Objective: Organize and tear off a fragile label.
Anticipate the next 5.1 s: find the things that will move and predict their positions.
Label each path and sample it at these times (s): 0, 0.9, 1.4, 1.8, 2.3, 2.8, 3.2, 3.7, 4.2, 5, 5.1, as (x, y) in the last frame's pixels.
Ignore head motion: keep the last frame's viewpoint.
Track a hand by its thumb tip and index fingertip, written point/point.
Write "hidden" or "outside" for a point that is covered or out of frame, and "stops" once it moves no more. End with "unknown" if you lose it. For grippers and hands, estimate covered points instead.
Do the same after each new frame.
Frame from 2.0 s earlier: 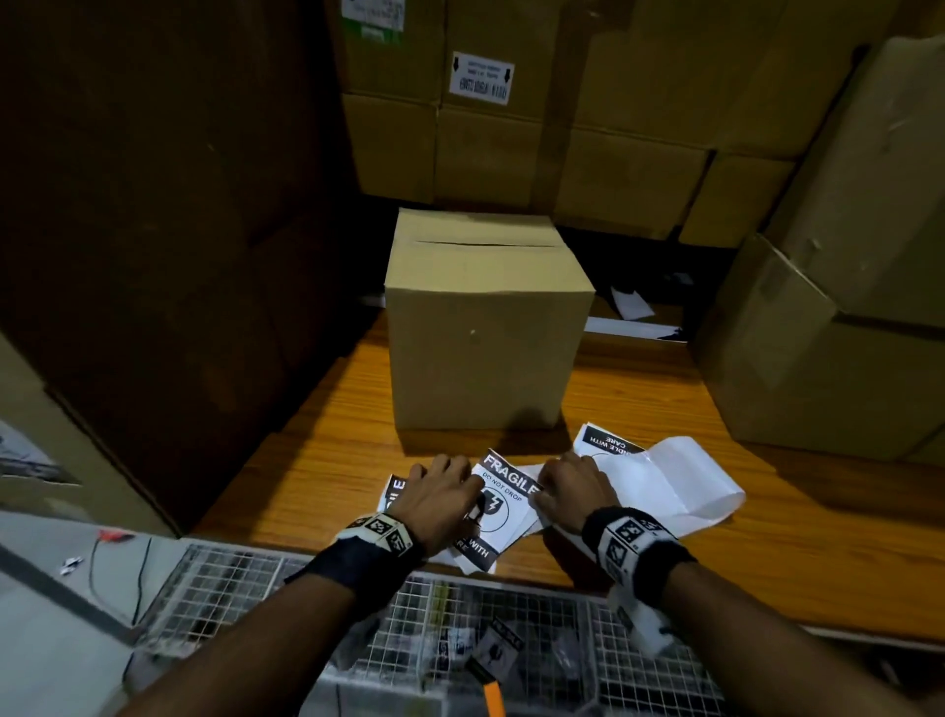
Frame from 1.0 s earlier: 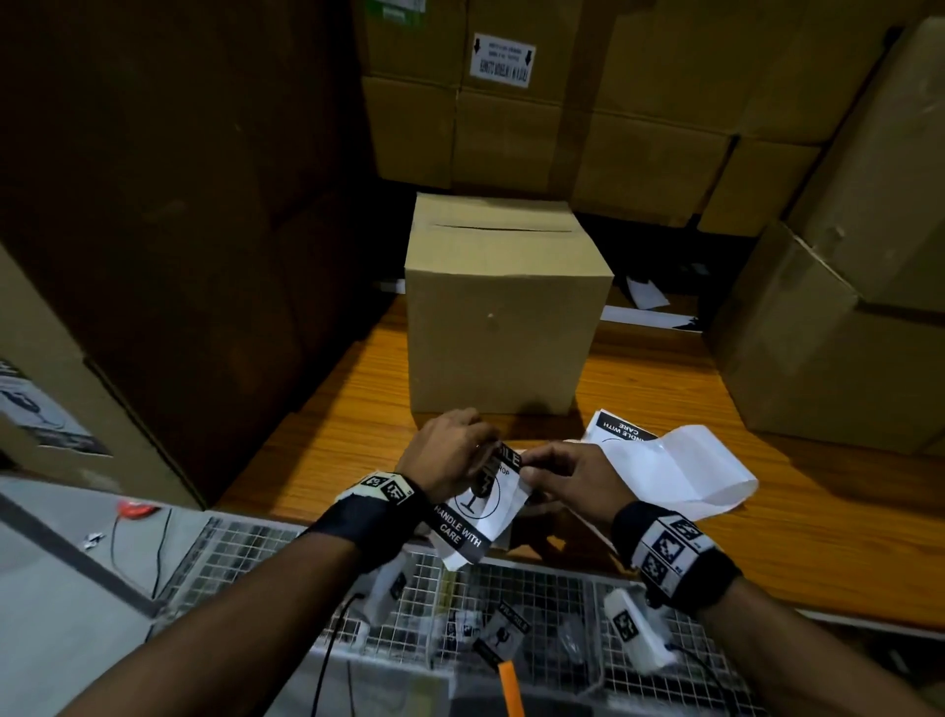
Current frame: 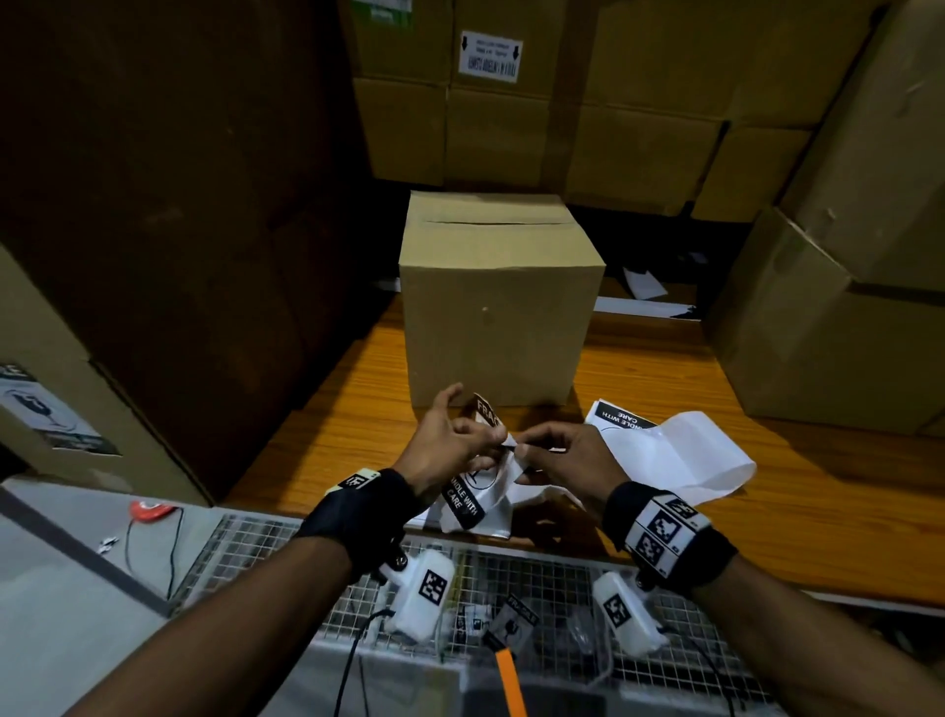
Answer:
black-and-white fragile label: (481, 473) (514, 446) (523, 443) (522, 442) (528, 415) (526, 407) (544, 387) (558, 384) (524, 404) (547, 366) (548, 365)
long white label backing strip: (657, 458) (643, 456) (646, 455) (646, 451) (601, 478) (580, 468) (576, 477) stops
left hand: (502, 433)/(462, 384) (502, 438)/(496, 395) (507, 441)/(504, 395) (507, 443)/(505, 395) (510, 399)/(517, 394) (520, 407)/(519, 380) (517, 357)/(513, 364) (516, 411)/(507, 401) (484, 415)/(476, 399) (526, 385)/(524, 382) (526, 379)/(522, 381)
right hand: (517, 452)/(515, 448) (517, 449)/(514, 440) (526, 447)/(521, 443) (528, 444)/(525, 441) (533, 427)/(527, 430) (535, 414)/(531, 416) (591, 376)/(592, 379) (620, 381)/(627, 364) (643, 384)/(622, 381) (540, 445)/(534, 393) (544, 438)/(539, 395)

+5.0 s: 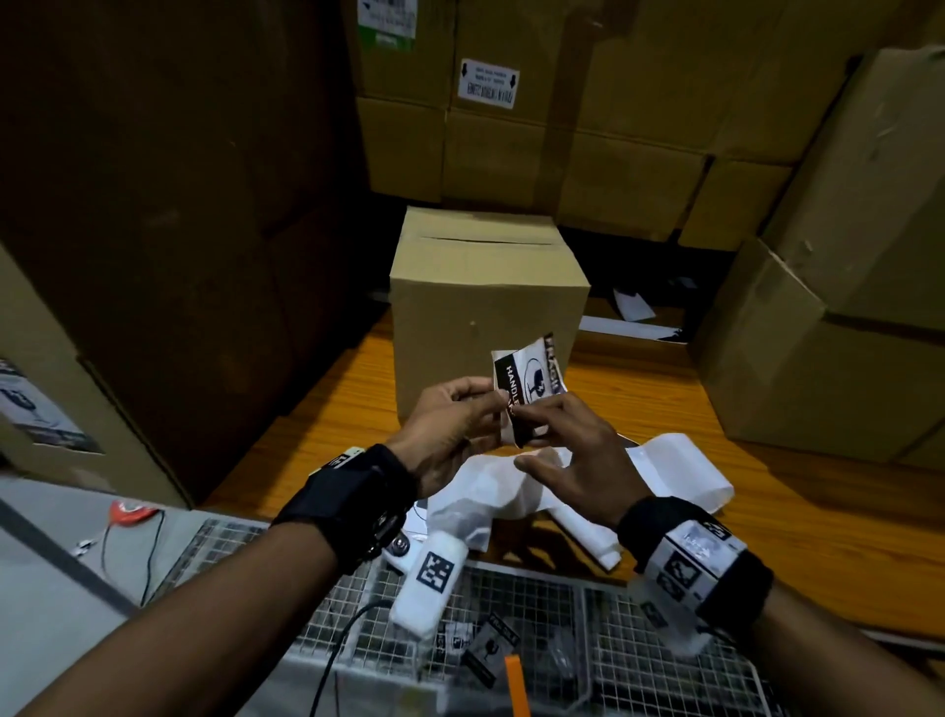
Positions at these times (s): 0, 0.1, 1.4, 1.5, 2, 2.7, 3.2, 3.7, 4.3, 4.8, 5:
black-and-white fragile label: (529, 381) (529, 380) (536, 383) (528, 380) (516, 376) (543, 451) (536, 432) (538, 385) (530, 359) (539, 402) (539, 403)
left hand: (507, 399)/(506, 397) (507, 394)/(503, 395) (500, 417)/(494, 414) (498, 417)/(494, 413) (501, 413)/(497, 411) (520, 374)/(502, 361) (509, 385)/(497, 379) (525, 412)/(512, 405) (535, 394)/(525, 393) (538, 376)/(530, 390) (537, 377)/(531, 395)
right hand: (518, 459)/(514, 408) (523, 452)/(520, 410) (522, 428)/(515, 420) (523, 423)/(516, 420) (532, 413)/(523, 414) (577, 391)/(549, 387) (584, 363)/(585, 367) (554, 374)/(541, 387) (569, 379)/(566, 387) (549, 397)/(542, 411) (551, 394)/(554, 411)

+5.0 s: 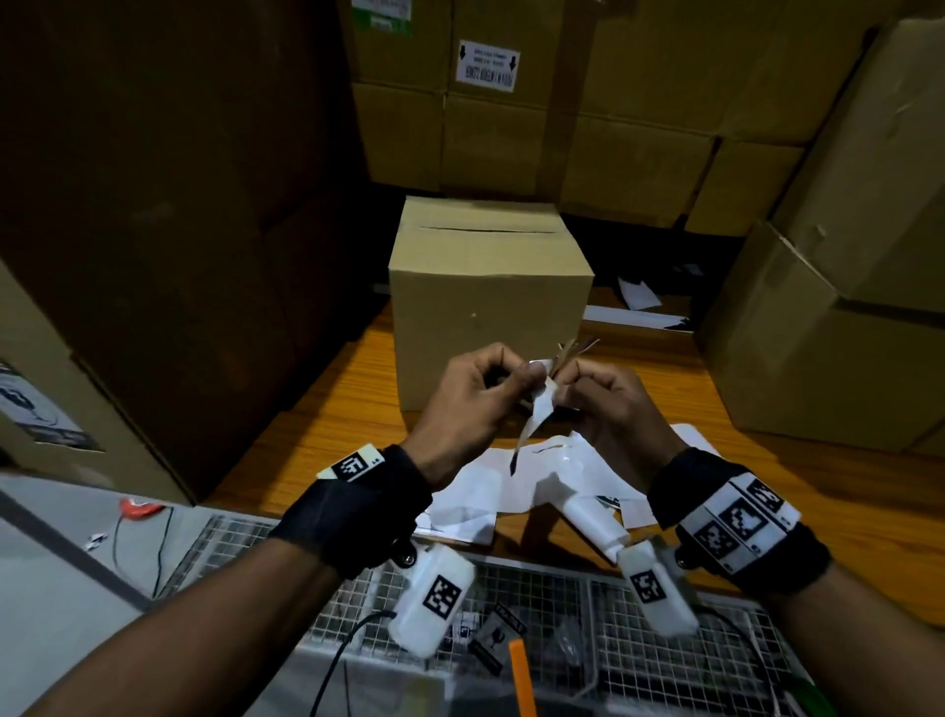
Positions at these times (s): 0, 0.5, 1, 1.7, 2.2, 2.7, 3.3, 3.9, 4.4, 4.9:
black-and-white fragile label: (542, 396) (548, 397) (543, 403) (552, 390) (548, 389) (564, 368) (573, 374) (556, 384) (549, 385) (554, 376)
left hand: (540, 370)/(534, 389) (543, 366)/(537, 386) (535, 362)/(530, 387) (522, 347)/(527, 371) (531, 350)/(519, 364) (544, 371)/(543, 379) (551, 375)/(540, 387) (531, 383)/(530, 400) (532, 378)/(535, 393) (528, 375)/(540, 389)
right hand: (555, 388)/(557, 404) (566, 387)/(569, 395) (545, 396)/(547, 406) (564, 390)/(558, 379) (577, 376)/(573, 378) (571, 384)/(549, 383) (557, 392)/(547, 387) (551, 401)/(547, 407) (559, 396)/(554, 396) (566, 388)/(558, 388)

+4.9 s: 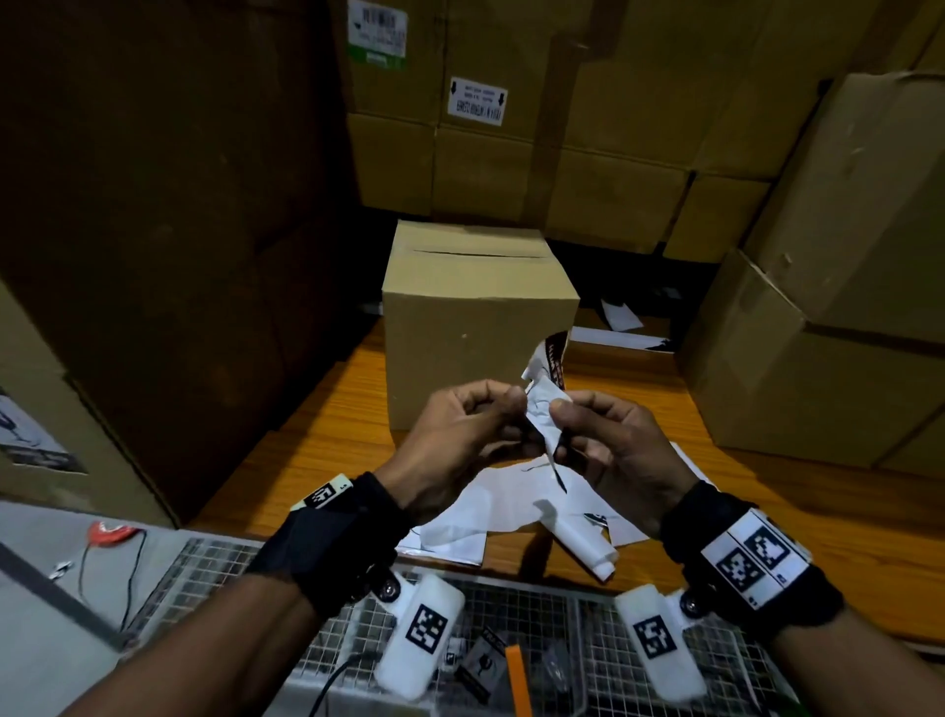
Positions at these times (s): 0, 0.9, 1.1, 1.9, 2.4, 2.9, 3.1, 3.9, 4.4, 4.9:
black-and-white fragile label: (545, 396) (550, 397) (540, 405) (536, 404) (524, 413) (522, 389) (532, 379) (525, 391) (583, 389) (620, 445)
left hand: (520, 396)/(531, 409) (526, 421)/(512, 436) (522, 423)/(505, 437) (523, 425)/(497, 434) (515, 429)/(499, 434) (498, 409)/(512, 433) (499, 406)/(519, 422) (503, 422)/(503, 438) (398, 412)/(388, 413) (403, 508)/(422, 507)
right hand: (556, 408)/(549, 408) (554, 425)/(547, 422) (554, 425)/(546, 423) (525, 457)/(535, 470) (527, 459)/(541, 467) (528, 438)/(528, 439) (520, 437)/(519, 439) (513, 434)/(517, 443) (623, 398)/(619, 402) (662, 451)/(679, 395)

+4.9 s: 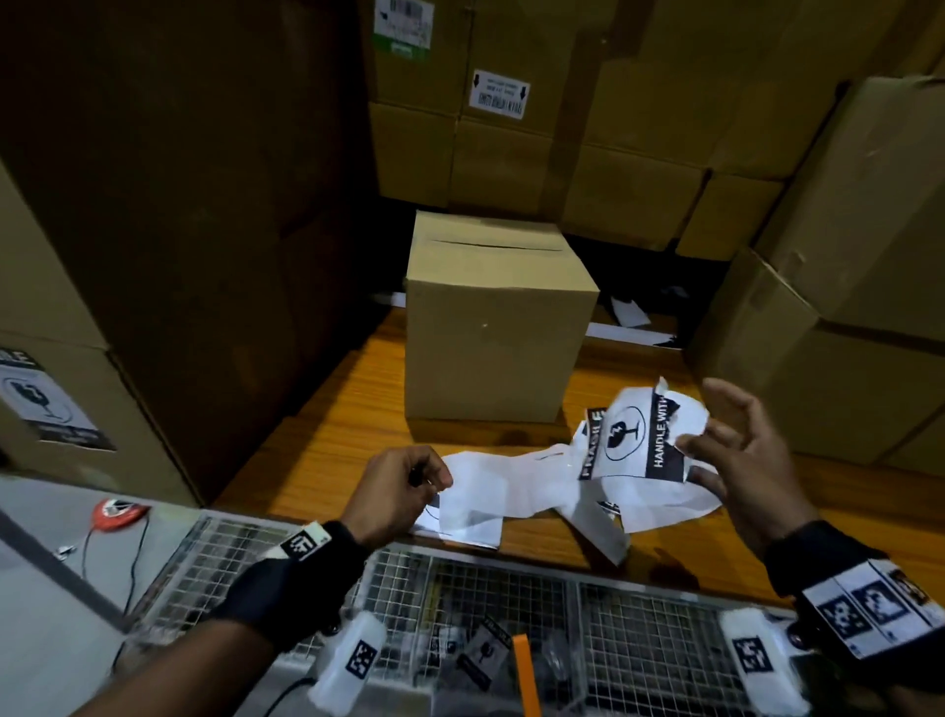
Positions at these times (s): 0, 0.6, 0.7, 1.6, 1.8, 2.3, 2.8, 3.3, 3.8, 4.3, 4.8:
black-and-white fragile label: (635, 435) (753, 532) (746, 547) (829, 558) (849, 556) stops
black-and-white fragile label: (440, 516) (440, 516) (440, 516) (440, 516) (440, 516) (440, 516) (440, 516) (447, 501) (454, 503) (450, 503) (411, 504)
long white label backing strip: (561, 483) (561, 483) (561, 483) (561, 483) (561, 483) (663, 488) (595, 484) (620, 490) (626, 467) (600, 478) (591, 484)
left hand: (425, 490)/(445, 489) (528, 510)/(526, 524) (544, 523)/(540, 527) (688, 519)/(709, 530) (656, 506)/(666, 521) (452, 559)/(416, 503) (391, 562)/(392, 500) (411, 479)/(397, 459) (402, 478)/(401, 471) (401, 463)/(406, 458) (357, 469)/(356, 467)
right hand: (682, 438)/(700, 384) (848, 479)/(781, 510) (868, 497)/(800, 534) (860, 520)/(852, 515) (759, 504)/(758, 505) (525, 530)/(511, 494) (588, 526)/(592, 519) (659, 523)/(657, 513) (547, 503)/(541, 487) (524, 519)/(516, 498) (486, 507)/(489, 501)

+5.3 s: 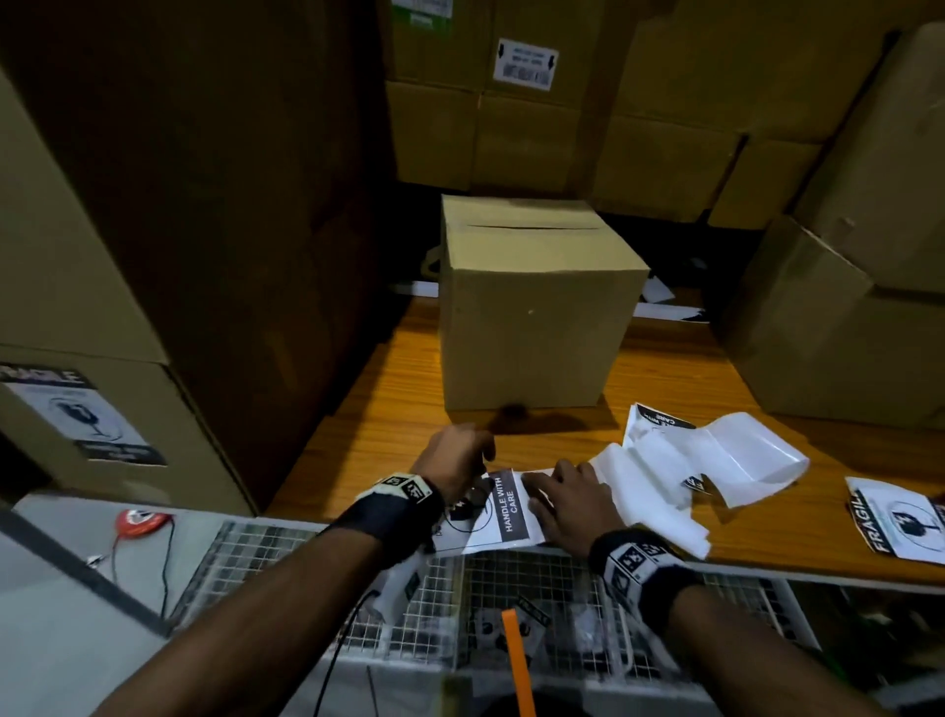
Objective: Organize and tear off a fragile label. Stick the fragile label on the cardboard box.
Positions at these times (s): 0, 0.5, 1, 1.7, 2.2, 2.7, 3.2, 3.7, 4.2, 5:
black-and-white fragile label: (475, 512) (488, 518) (475, 512) (379, 450) (469, 427) (534, 401) (573, 336) (552, 350) (545, 365) (540, 335)
long white label backing strip: (657, 473) (657, 469) (654, 472) (640, 477) (641, 470) (609, 484) stops
left hand: (475, 456)/(484, 461) (504, 473)/(507, 466) (488, 467)/(497, 465) (361, 390)/(358, 388) (444, 358)/(436, 361) (505, 350)/(500, 347) (514, 327)/(484, 341) (505, 359)/(504, 360) (517, 330)/(525, 321) (523, 296)/(523, 254)
right hand: (530, 498)/(527, 480) (540, 508)/(528, 476) (538, 511)/(525, 478) (525, 502)/(522, 490) (543, 462)/(544, 473) (569, 362)/(568, 352) (630, 348)/(634, 339) (634, 367)/(657, 353) (565, 343)/(567, 343) (562, 308)/(559, 300)

